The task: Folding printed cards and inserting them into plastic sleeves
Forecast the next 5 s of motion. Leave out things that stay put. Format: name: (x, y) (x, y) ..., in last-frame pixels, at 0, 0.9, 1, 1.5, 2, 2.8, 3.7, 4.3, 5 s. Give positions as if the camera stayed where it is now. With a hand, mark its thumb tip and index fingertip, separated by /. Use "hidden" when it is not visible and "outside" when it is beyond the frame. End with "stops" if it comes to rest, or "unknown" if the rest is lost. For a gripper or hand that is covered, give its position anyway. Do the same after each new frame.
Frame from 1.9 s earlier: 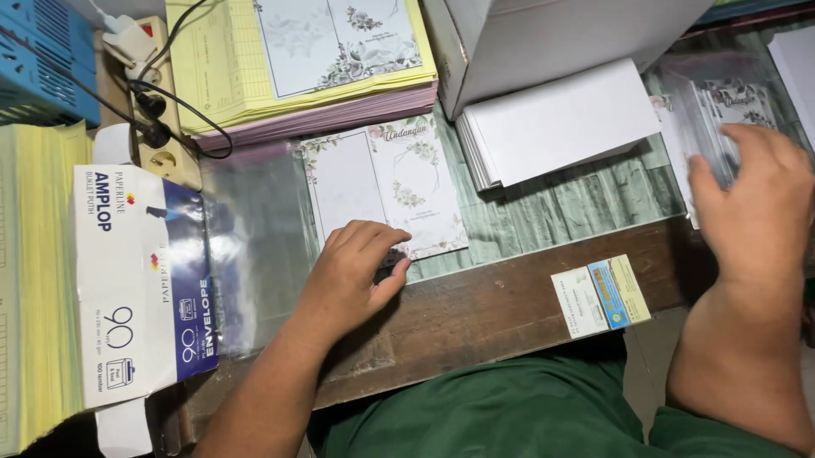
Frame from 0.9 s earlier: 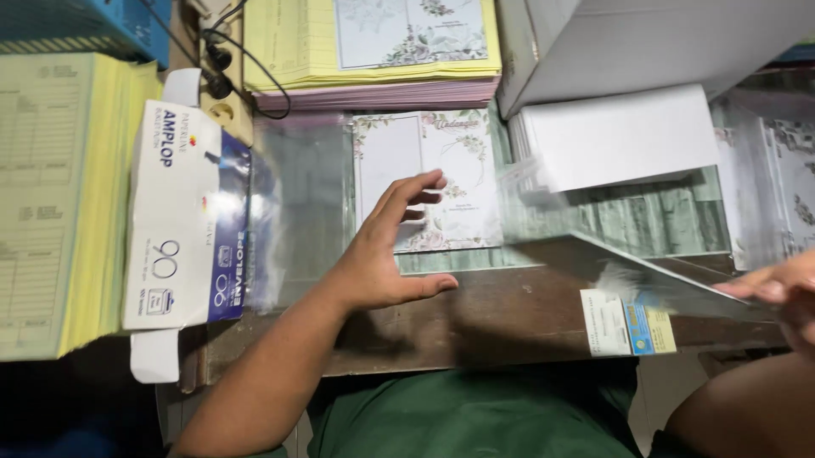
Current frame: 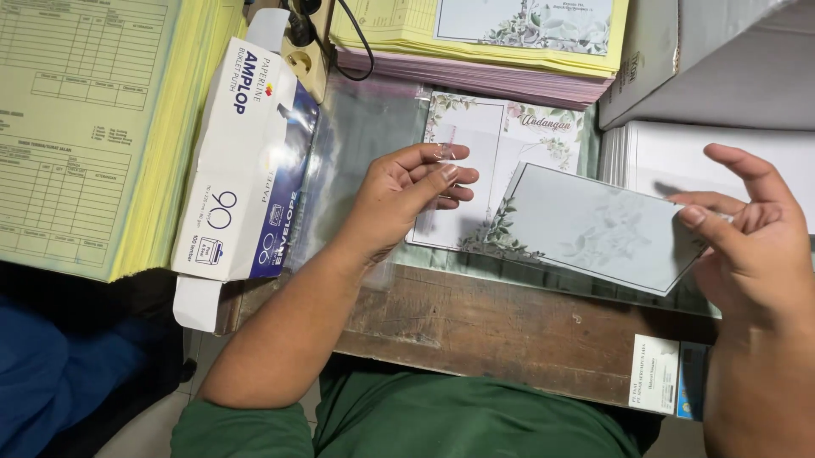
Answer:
folded floral invitation card: (596, 229) (594, 218) (592, 219) (586, 218) (588, 213) (585, 227) (399, 100) (306, 78) (257, 100)
clear plastic sleeve: (573, 223) (574, 212) (575, 214) (567, 216) (571, 209) (586, 225) (692, 105) (420, 260) (441, 230)
left hand: (455, 170)/(465, 151) (468, 181)/(464, 168) (472, 186)/(472, 171) (469, 187)/(467, 190) (470, 196)/(472, 185) (486, 221)/(485, 209) (301, 151)/(285, 94) (238, 159)/(203, 109) (192, 175)/(153, 119)
right hand: (685, 212)/(709, 153) (683, 198)/(709, 153) (682, 200)/(706, 154) (679, 201)/(700, 156) (679, 199)/(707, 158) (670, 205)/(692, 162) (758, 210)/(783, 195) (361, 293)/(345, 283) (477, 205)/(481, 179)

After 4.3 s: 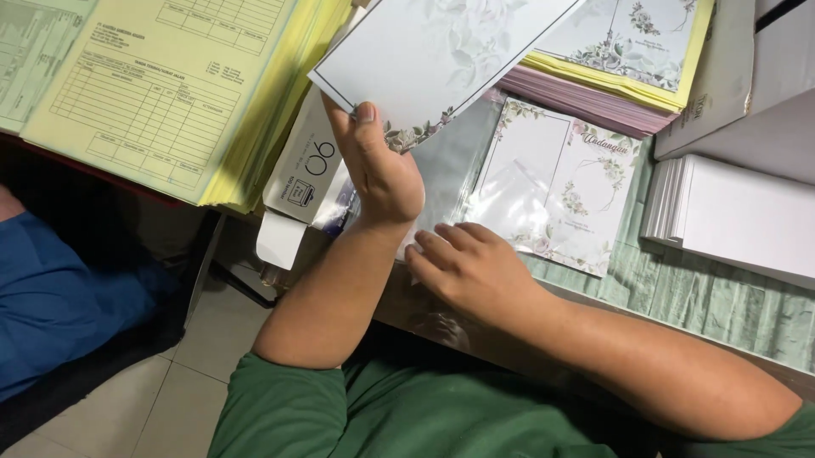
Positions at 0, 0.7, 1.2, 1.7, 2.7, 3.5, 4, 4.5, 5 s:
folded floral invitation card: (439, 53) (405, 60) (330, 69) (381, 71) (408, 71) (412, 74) (463, 78) (677, 177) (682, 205)
clear plastic sleeve: (490, 242) (518, 208) (411, 174) (422, 184) (463, 161) (450, 165) (457, 170) (538, 117) (538, 117)
left hand: (364, 112)/(335, 65) (333, 115)/(307, 59) (243, 179)/(180, 140) (276, 180)/(206, 133) (315, 151)/(254, 110) (318, 152)/(253, 109) (374, 145)/(336, 96) (538, 234)/(567, 228) (600, 263)/(618, 214)
right hand: (428, 263)/(416, 251) (562, 195)/(573, 172) (424, 250)/(409, 231) (445, 271)/(420, 249) (424, 244)/(426, 247) (417, 244)/(410, 231) (423, 255)/(417, 216) (662, 226)/(637, 148) (651, 244)/(624, 174)

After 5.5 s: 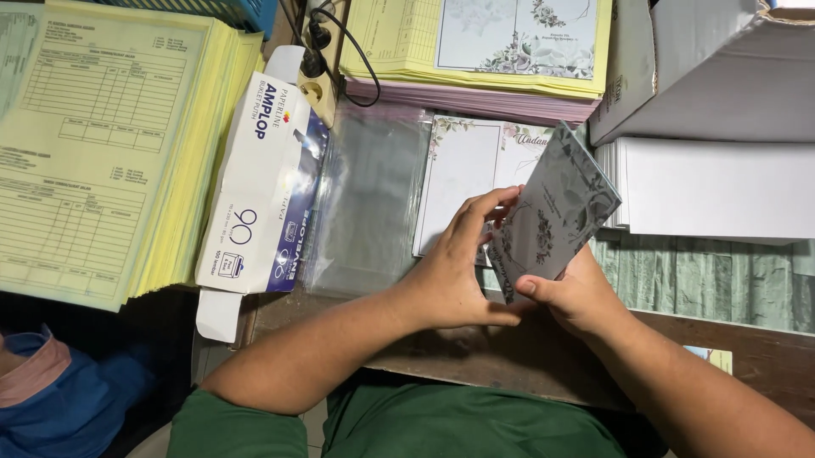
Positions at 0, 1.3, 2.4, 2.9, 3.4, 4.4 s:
folded floral invitation card: (554, 214) (572, 185) (511, 179) (494, 186) (493, 186) (487, 192)
stack of floral invitation cards: (478, 172) (478, 172) (478, 172) (478, 172) (478, 172) (475, 200)
left hand: (533, 311)/(513, 186) (445, 187)/(433, 145) (354, 152)/(421, 136) (448, 204)/(423, 136) (458, 217)/(450, 173) (478, 267)/(490, 229)
right hand: (513, 278)/(528, 208) (558, 252)/(561, 193) (569, 217)/(565, 224) (510, 256)/(485, 235) (519, 251)/(487, 228) (505, 151)/(492, 112)

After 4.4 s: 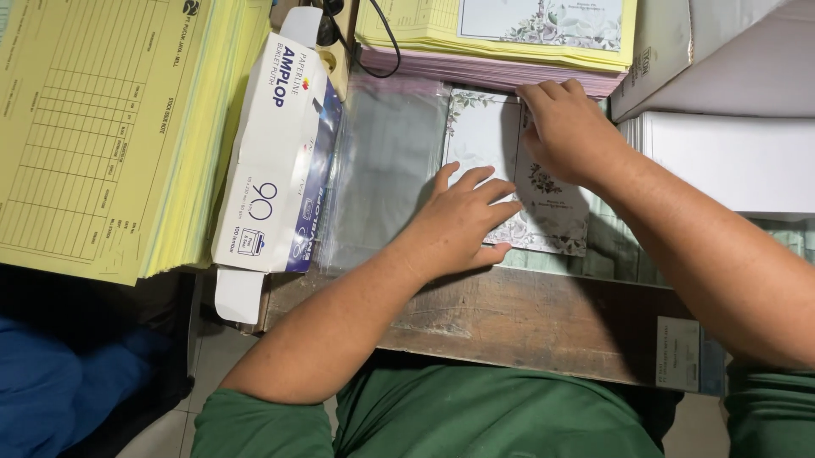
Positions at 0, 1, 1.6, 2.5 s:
folded floral invitation card: (516, 172) (531, 177) (554, 220) (583, 158)
stack of floral invitation cards: (516, 176) (535, 178) (593, 206) (613, 139)
left hand: (506, 248)/(519, 209) (503, 267)/(519, 217) (521, 211)/(521, 191) (489, 174)/(485, 148)
right hand: (535, 129)/(521, 89) (538, 136)/(544, 99) (631, 205)/(629, 181) (601, 187)/(658, 140)

